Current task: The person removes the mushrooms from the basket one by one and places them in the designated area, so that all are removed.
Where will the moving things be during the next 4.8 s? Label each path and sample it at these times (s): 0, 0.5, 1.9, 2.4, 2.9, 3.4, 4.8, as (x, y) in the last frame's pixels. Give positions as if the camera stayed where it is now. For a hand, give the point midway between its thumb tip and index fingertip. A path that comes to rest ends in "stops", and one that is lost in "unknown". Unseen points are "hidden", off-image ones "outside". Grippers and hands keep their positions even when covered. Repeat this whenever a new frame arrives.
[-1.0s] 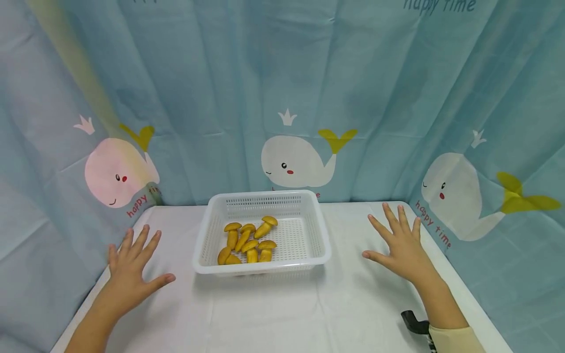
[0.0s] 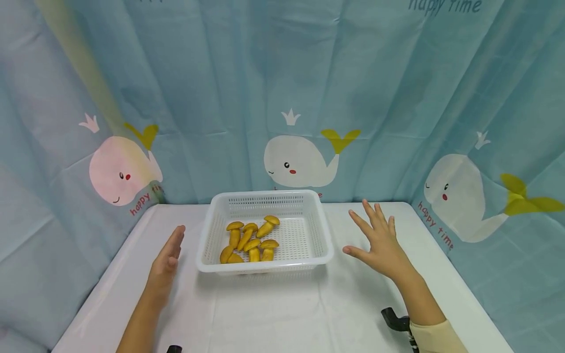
left hand: (173, 241) (179, 246) (197, 257) stops
right hand: (344, 233) (328, 227) (271, 216) (257, 218) (258, 225) (258, 236) (263, 243)

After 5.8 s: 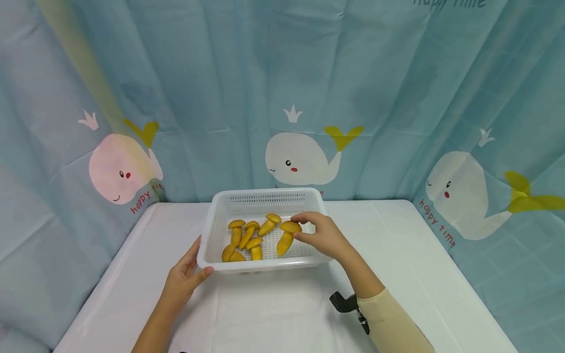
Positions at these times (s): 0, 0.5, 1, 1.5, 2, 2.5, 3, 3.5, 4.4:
yellow mushroom: (287, 237) (310, 241) (333, 249) (348, 247) (355, 249) (352, 254) stops
right hand: (286, 229) (310, 232) (331, 238) (345, 237) (349, 238) (346, 243) (345, 248) (344, 249) (348, 240)

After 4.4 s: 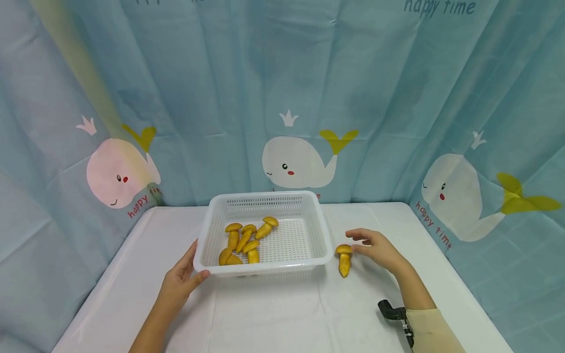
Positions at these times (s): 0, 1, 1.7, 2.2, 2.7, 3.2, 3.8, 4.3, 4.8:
yellow mushroom: (266, 227) (266, 227) (266, 227) (266, 227) (266, 227) (266, 227) (265, 228) (268, 217) (278, 209)
right hand: (344, 243) (312, 198) (272, 188) (265, 200) (263, 211) (265, 221) (264, 223) (265, 211) (277, 201)

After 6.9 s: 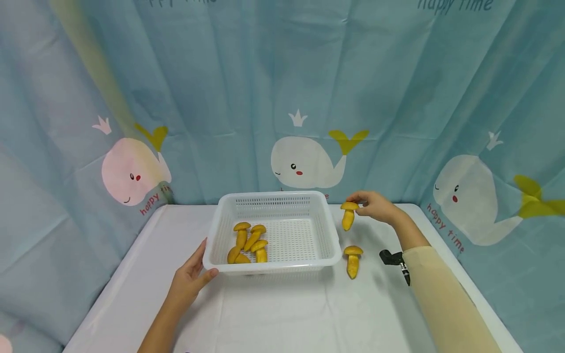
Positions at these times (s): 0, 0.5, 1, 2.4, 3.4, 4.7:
yellow mushroom: (349, 216) (347, 224) (346, 230) stops
right hand: (347, 208) (344, 215) (342, 223) (341, 209) (293, 213) (250, 234)

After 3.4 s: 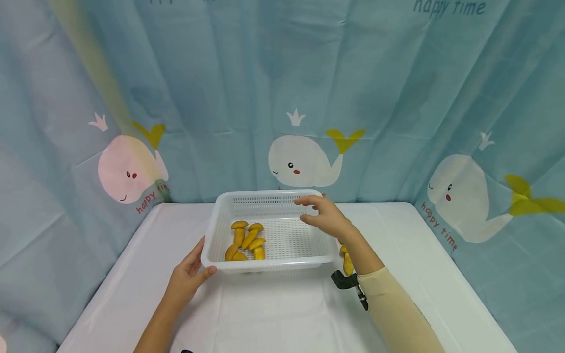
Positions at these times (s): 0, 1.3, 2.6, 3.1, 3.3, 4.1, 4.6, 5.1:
yellow mushroom: (258, 249) (258, 249) (257, 248) (257, 240) (260, 236) (299, 229) (320, 234) (339, 241)
right hand: (292, 211) (248, 232) (251, 243) (250, 231) (254, 227) (297, 219) (320, 225) (339, 231)

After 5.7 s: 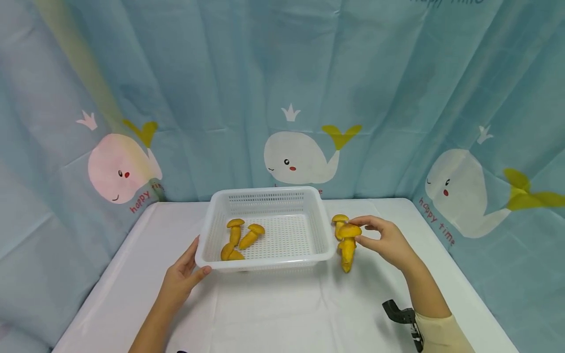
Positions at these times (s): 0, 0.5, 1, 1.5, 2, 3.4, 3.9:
yellow mushroom: (349, 243) (360, 242) (367, 246) (371, 254) stops
right hand: (348, 232) (358, 233) (366, 236) (368, 244) (369, 247) (371, 242) (368, 232)

